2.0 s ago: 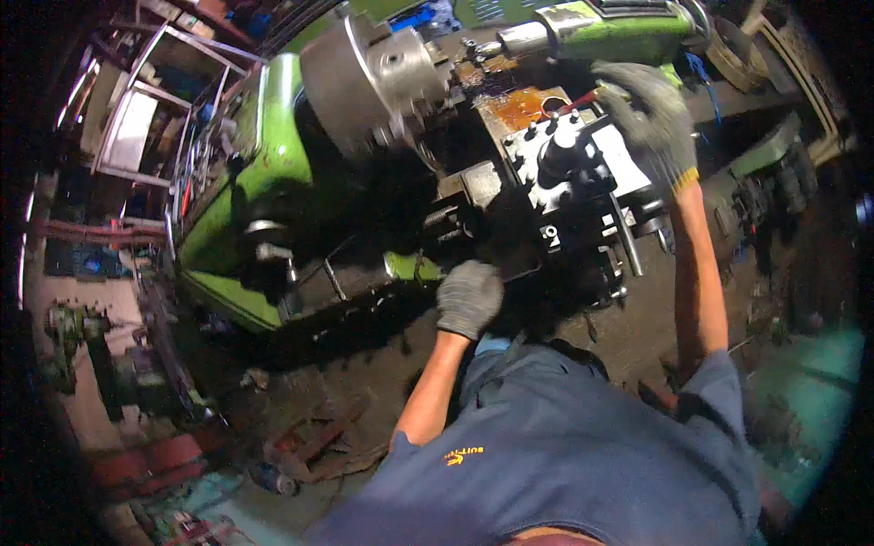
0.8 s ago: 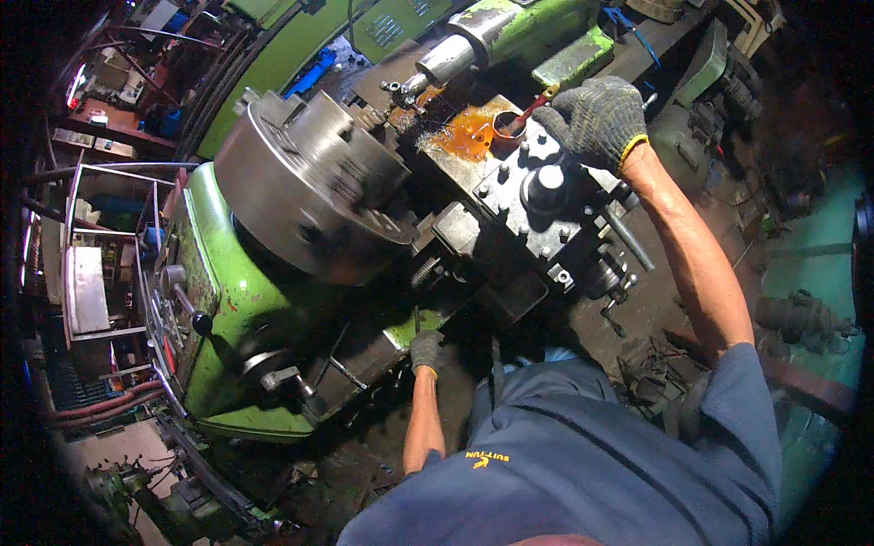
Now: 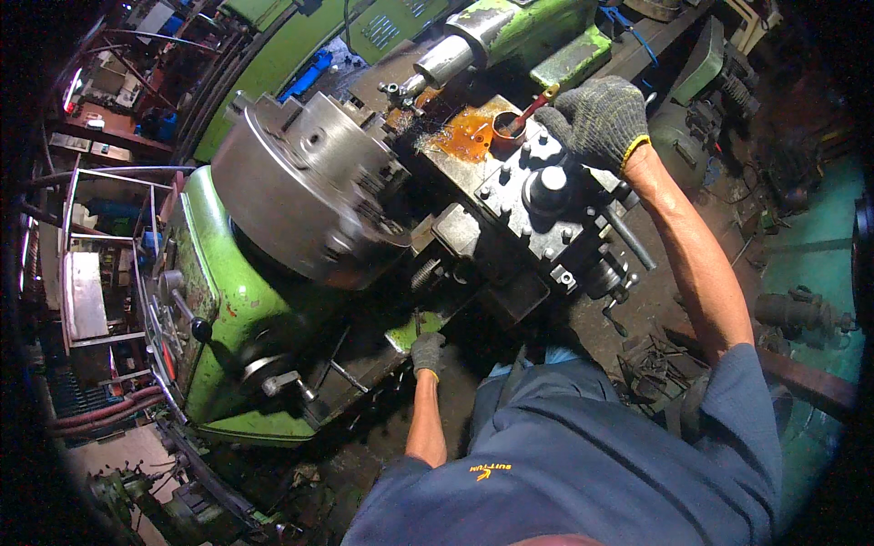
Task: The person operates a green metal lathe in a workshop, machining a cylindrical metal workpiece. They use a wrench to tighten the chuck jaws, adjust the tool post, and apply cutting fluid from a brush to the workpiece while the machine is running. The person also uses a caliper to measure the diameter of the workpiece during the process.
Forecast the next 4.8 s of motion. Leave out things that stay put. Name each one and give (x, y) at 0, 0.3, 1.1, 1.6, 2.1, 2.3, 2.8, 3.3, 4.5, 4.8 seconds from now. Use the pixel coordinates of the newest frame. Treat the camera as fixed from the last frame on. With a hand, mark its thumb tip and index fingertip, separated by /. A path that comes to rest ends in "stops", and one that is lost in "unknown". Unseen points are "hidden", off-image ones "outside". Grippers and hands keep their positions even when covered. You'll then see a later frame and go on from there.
bent metal lathe control lever: (417, 326) (418, 326) (429, 333) (444, 333) (446, 339) stops
left hand: (440, 334)/(440, 338) (439, 337)/(443, 339) (458, 349)/(455, 351) (483, 350)/(471, 342) (373, 336)/(366, 331) (273, 294)/(264, 289) (228, 265)/(224, 260) (229, 251)/(207, 228) (221, 249)/(201, 240) (221, 249)/(200, 241)
right hand: (540, 111)/(565, 114) (541, 112)/(564, 114) (546, 113)/(571, 114) (552, 117)/(580, 119) (539, 112)/(563, 117) (535, 110)/(556, 116) (564, 112)/(560, 108) (575, 109)/(575, 102) stops

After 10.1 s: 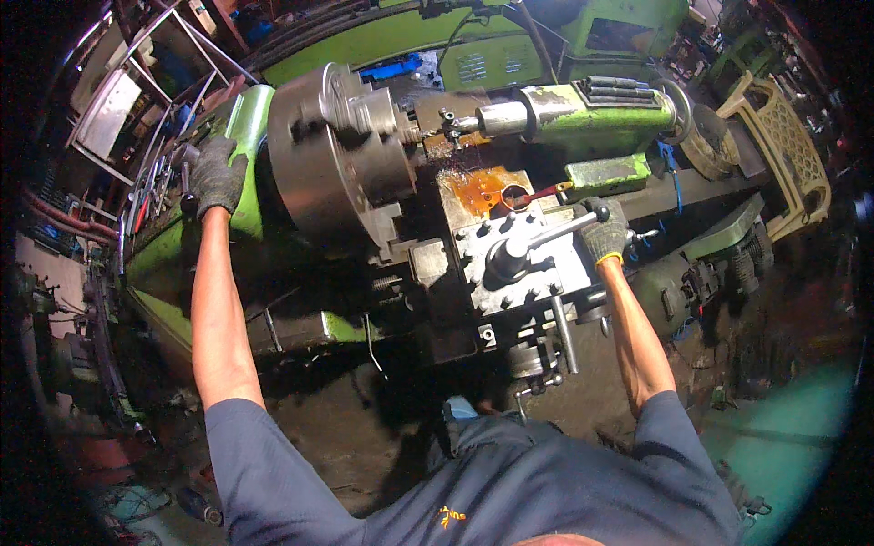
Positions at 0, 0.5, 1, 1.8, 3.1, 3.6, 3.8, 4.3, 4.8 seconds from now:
left hand: (239, 159)/(229, 145) (236, 160)/(225, 147) (236, 159)/(226, 146) (233, 159)/(221, 144) (599, 208)/(581, 217) (598, 206)/(583, 220) (604, 214)/(592, 222) (603, 224)/(596, 229) (609, 231)/(600, 226)
right hand: (582, 213)/(585, 206) (583, 214)/(582, 203) (583, 215)/(583, 206) (580, 210)/(583, 207) (631, 197)/(628, 193) (676, 103)/(684, 105) (668, 102)/(677, 106) (681, 111)/(685, 110) (684, 112)/(690, 113)

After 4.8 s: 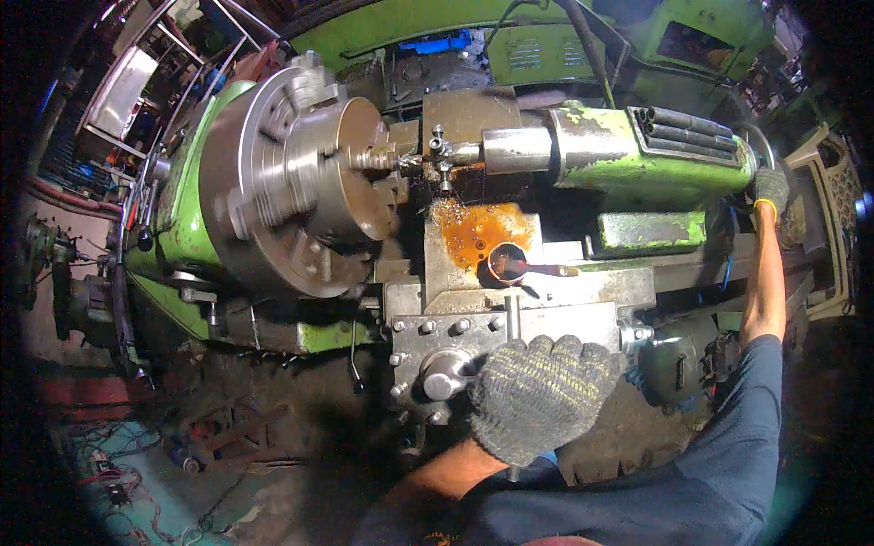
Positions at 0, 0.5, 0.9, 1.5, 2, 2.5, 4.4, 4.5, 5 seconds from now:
blue air blow gun with coiled hose: (729, 212) (729, 212) (729, 212) (729, 212) (729, 212) (729, 212) (729, 212) (733, 221) (804, 293)
left hand: (600, 370)/(591, 360) (602, 367)/(584, 368) (602, 368)/(583, 367) (598, 371)/(582, 369) (598, 380)/(581, 378) (587, 395)/(572, 392) (559, 340)/(545, 358) (554, 336)/(542, 352) (566, 323)/(541, 341)
right hand: (762, 167)/(767, 170) (764, 169)/(767, 172) (764, 166)/(770, 167) (764, 166)/(769, 167) (763, 165)/(769, 165) (762, 164)/(768, 162) (713, 215)/(715, 205) (722, 209)/(718, 199) (757, 275)/(754, 271)

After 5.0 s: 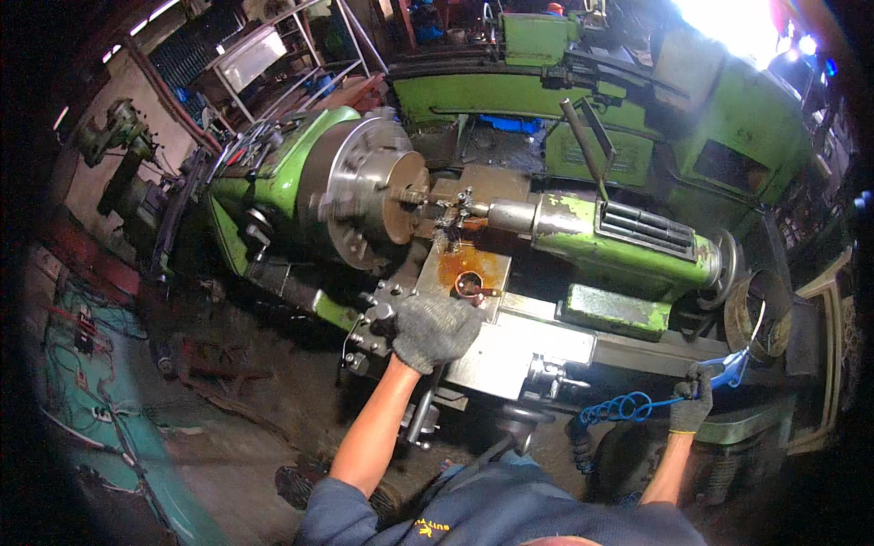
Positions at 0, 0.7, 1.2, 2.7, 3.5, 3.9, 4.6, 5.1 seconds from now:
blue air blow gun with coiled hose: (728, 373) (648, 337) (512, 262) (478, 227) (477, 228) (475, 222) (494, 238) (553, 277)
right hand: (706, 370)/(704, 366) (639, 325)/(632, 297) (524, 280)/(532, 259) (485, 252)/(495, 254) (481, 252)/(491, 256) (471, 247)/(486, 254) (497, 263)/(510, 258) (552, 307)/(563, 302)

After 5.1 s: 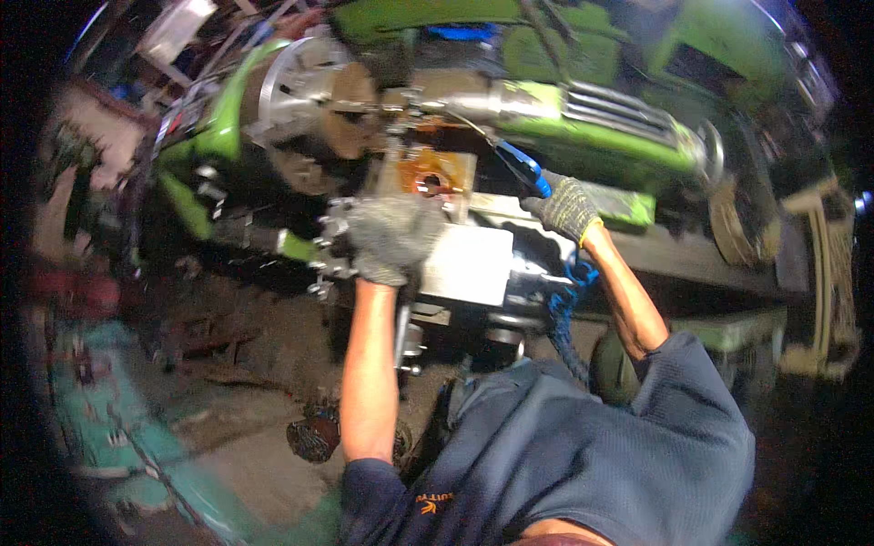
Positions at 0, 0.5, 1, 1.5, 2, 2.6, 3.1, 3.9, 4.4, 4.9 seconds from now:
red-handled oil brush: (445, 191) (445, 191) (445, 191) (445, 191) (445, 191) (448, 183) (446, 177) (437, 151) (417, 95) (419, 103)
blue air blow gun with coiled hose: (522, 165) (693, 277) (686, 220) (690, 222) (670, 213) stops
left hand: (436, 209)/(418, 217) (412, 207)/(409, 211) (418, 212)/(414, 217) (433, 216)/(423, 221) (451, 220)/(439, 221) (455, 233)/(445, 224) (454, 235)/(444, 228) (446, 236)/(437, 224) (318, 306)/(316, 302) (335, 307)/(324, 304)
right hand: (526, 202)/(537, 196) (669, 275)/(665, 281) (682, 215)/(690, 214) (676, 233)/(691, 229) (472, 202)/(485, 187) (452, 189)/(453, 178) (457, 179)/(458, 169) (449, 148)/(457, 144) (429, 95)/(440, 94) (435, 101)/(444, 97)

